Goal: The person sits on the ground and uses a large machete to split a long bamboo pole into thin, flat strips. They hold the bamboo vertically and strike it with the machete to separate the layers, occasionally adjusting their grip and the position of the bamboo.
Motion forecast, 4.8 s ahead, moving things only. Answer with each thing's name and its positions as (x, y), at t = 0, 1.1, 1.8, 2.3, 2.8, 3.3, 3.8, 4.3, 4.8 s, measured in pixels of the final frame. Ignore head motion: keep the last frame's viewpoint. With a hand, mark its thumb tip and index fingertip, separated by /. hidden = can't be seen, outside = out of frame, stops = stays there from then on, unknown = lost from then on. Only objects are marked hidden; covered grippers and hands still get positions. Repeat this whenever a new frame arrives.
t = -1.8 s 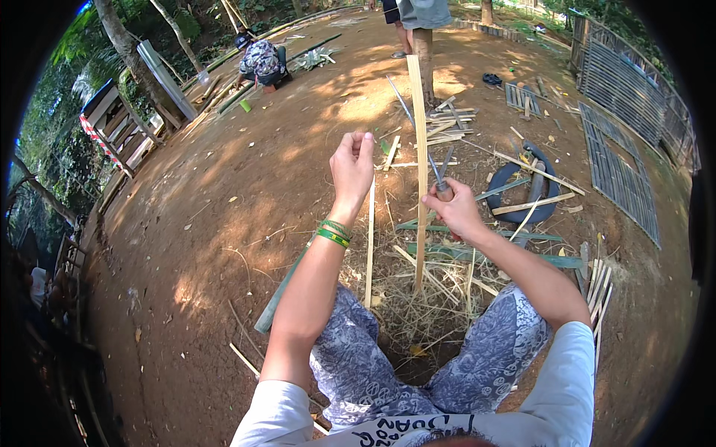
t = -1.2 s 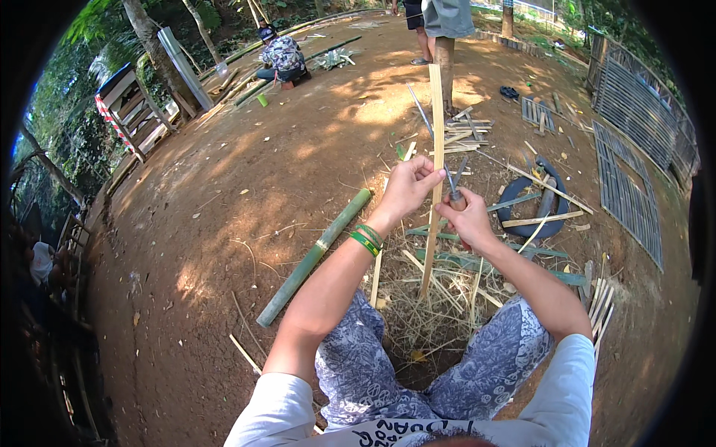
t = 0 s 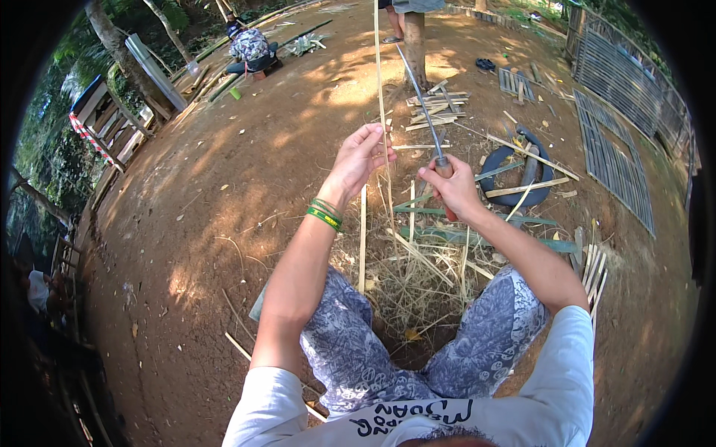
machete with wooden handle: (428, 121) (455, 104) (415, 174) (526, 84) (423, 136) (430, 123) (444, 102) (444, 105) (518, 105)
long flat pale bamboo strip: (383, 117) (410, 146) (453, 163) (439, 162) (428, 159) (447, 174) (437, 187) (432, 216) (390, 249)
left hand: (380, 129)/(386, 133) (414, 141)/(420, 131) (445, 182)/(449, 146) (400, 226)/(420, 188) (422, 160)/(447, 144) (421, 226)/(438, 181) (433, 230)/(435, 181) (430, 239)/(432, 203) (371, 279)/(387, 261)
right hand: (420, 170)/(431, 171) (474, 159)/(486, 161) (462, 204)/(490, 186) (531, 141)/(530, 154) (474, 193)/(489, 182) (486, 190)/(498, 183) (455, 185)/(458, 178) (465, 181)/(467, 187) (507, 148)/(509, 156)

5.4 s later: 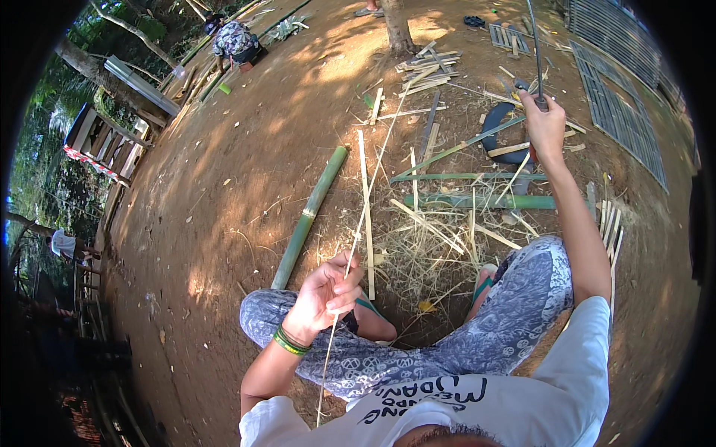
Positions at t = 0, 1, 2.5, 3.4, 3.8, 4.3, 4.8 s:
machete with wooden handle: (539, 65) (354, 212) (358, 211) (359, 210) (366, 198) (385, 120) (381, 175)
long flat pale bamboo strip: (356, 241) (381, 191) (395, 184) (384, 196) (382, 198) (394, 195) (402, 193)
left hand: (342, 272)/(352, 266) (338, 192)/(374, 168) (378, 215)/(387, 174) (370, 221)/(403, 203) (369, 227)/(398, 200) (378, 197)/(391, 156) (394, 186)/(402, 149)
right hand: (522, 94)/(525, 105) (401, 233)/(437, 206) (411, 232)/(450, 206) (409, 226)/(451, 200) (422, 204)/(462, 182) (453, 160)/(472, 161) (432, 200)/(477, 179)

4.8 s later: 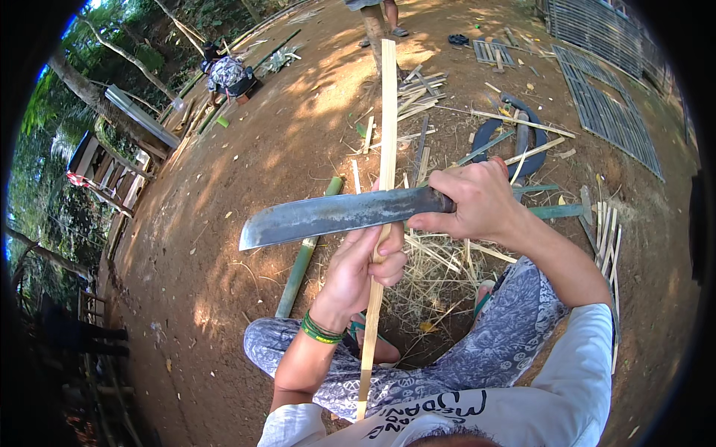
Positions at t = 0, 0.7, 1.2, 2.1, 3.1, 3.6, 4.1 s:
machete with wooden handle: (364, 209) (427, 95) (497, 76) (457, 103) (484, 64) (389, 124) (469, 110)
long flat pale bamboo strip: (384, 223) (390, 242) (382, 259) (413, 265) (333, 197) (268, 171) (369, 253)
left hand: (374, 218)/(382, 183) (384, 246)/(391, 207) (374, 267)/(386, 238) (410, 281)/(416, 258) (325, 213)/(349, 202) (312, 173)/(306, 173) (372, 230)/(387, 213)
right hand: (411, 228)/(455, 203) (438, 161)/(440, 164) (470, 127)/(475, 135) (443, 143)/(452, 149) (469, 124)/(466, 120) (409, 192)/(411, 194) (444, 136)/(453, 147)

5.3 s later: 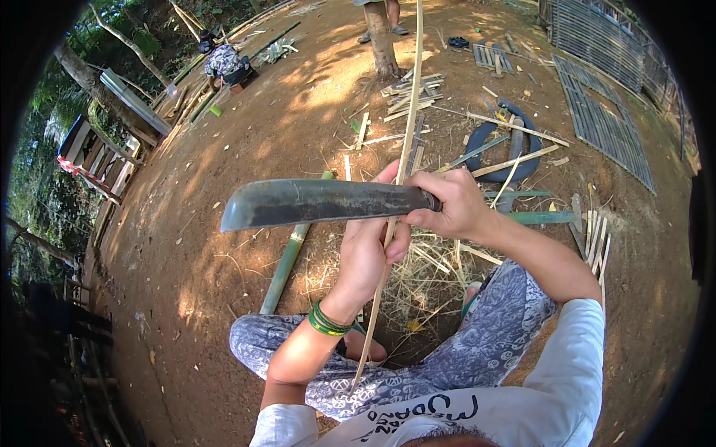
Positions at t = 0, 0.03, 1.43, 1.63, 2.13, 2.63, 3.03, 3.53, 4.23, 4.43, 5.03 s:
machete with wooden handle: (347, 200) (347, 205) (373, 138) (355, 197) (425, 82) (355, 207) (359, 214) (434, 78) (360, 227) (431, 66) (357, 228)
long flat pale bamboo strip: (399, 184) (399, 184) (406, 217) (404, 188) (411, 189) (411, 193) (412, 189) (421, 191) (405, 194) (419, 204) (395, 202)
left hand: (386, 200)/(390, 168) (387, 200)/(391, 167) (336, 206)/(412, 182) (347, 202)/(411, 180) (398, 233)/(405, 202) (400, 210)/(404, 182) (405, 217)/(405, 185) (408, 240)/(411, 202) (396, 221)/(397, 189) (395, 257)/(400, 216) (386, 228)/(392, 198)
right hand: (402, 223)/(418, 197) (401, 225)/(418, 197) (415, 183)/(440, 175) (406, 211)/(434, 193) (455, 134)/(465, 147) (406, 225)/(439, 206) (408, 229)/(441, 205) (463, 138)/(469, 148) (407, 231)/(437, 204) (458, 133)/(468, 145) (403, 240)/(436, 214)

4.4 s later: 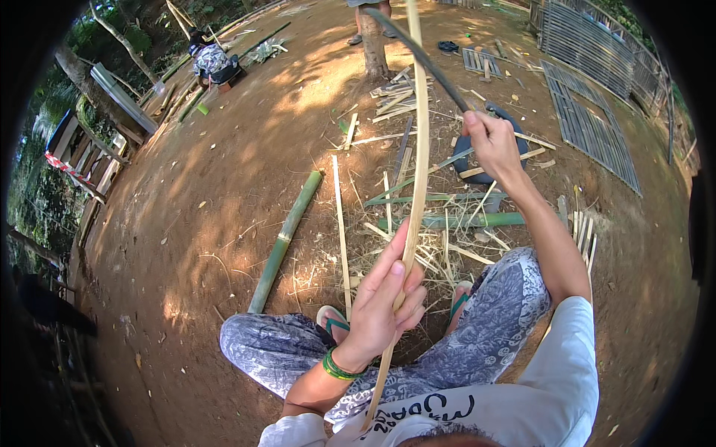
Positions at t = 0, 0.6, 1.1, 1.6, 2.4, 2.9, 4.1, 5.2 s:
machete with wooden handle: (431, 67) (354, 226) (351, 222) (351, 220) (345, 216) (377, 127) (348, 228) (461, 65)
long flat pale bamboo strip: (418, 201) (392, 200) (397, 227) (403, 196) (404, 189) (421, 207) (395, 191) (379, 202)
left hand: (395, 253)/(398, 213) (384, 225)/(389, 195) (393, 229)/(394, 187) (396, 223)/(415, 204) (399, 212)/(398, 177) (407, 243)/(412, 206) (387, 221)/(405, 215) (365, 264)/(370, 228)
right hand: (456, 133)/(464, 145) (401, 237)/(432, 212) (407, 231)/(436, 211) (403, 232)/(436, 211) (402, 234)/(431, 212) (428, 178)/(446, 177) (399, 237)/(433, 211) (481, 116)/(479, 141)

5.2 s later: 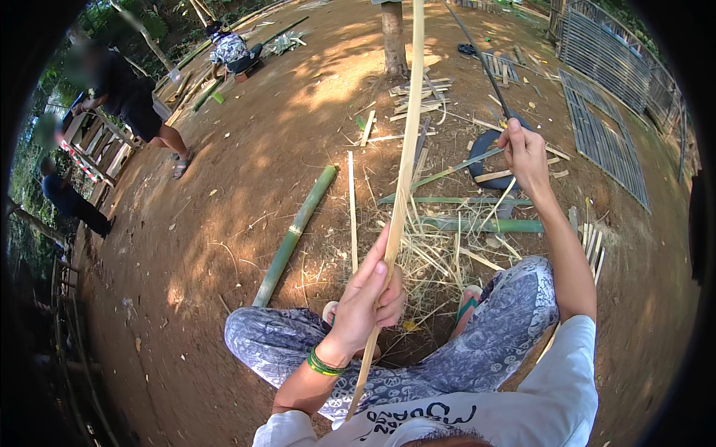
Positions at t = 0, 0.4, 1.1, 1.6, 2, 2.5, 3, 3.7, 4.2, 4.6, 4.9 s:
machete with wooden handle: (487, 69) (369, 236) (368, 211) (372, 218) (404, 137) (498, 52) (362, 244) (363, 198) (381, 127) (339, 166) (341, 174)
long flat pale bamboo strip: (401, 201) (400, 200) (419, 190) (421, 190) (429, 212) (387, 227) (386, 205) (401, 197) (427, 174) (395, 159) (384, 194)
left hand: (383, 263)/(389, 227) (389, 214)/(393, 182) (406, 231)/(426, 223) (404, 238)/(422, 245) (411, 270)/(414, 227) (366, 279)/(382, 246) (346, 197)/(379, 174) (385, 211)/(404, 193) (410, 165)/(426, 150) (390, 165)/(389, 114) (370, 210)/(388, 166)
right hand: (504, 122)/(500, 146) (428, 245)/(449, 217) (424, 233)/(453, 207) (425, 231)/(454, 201) (453, 174)/(469, 165) (517, 109)/(501, 138) (415, 257)/(445, 232) (422, 219)/(450, 202) (455, 181)/(469, 173) (428, 200)/(451, 174) (417, 208)/(441, 179)

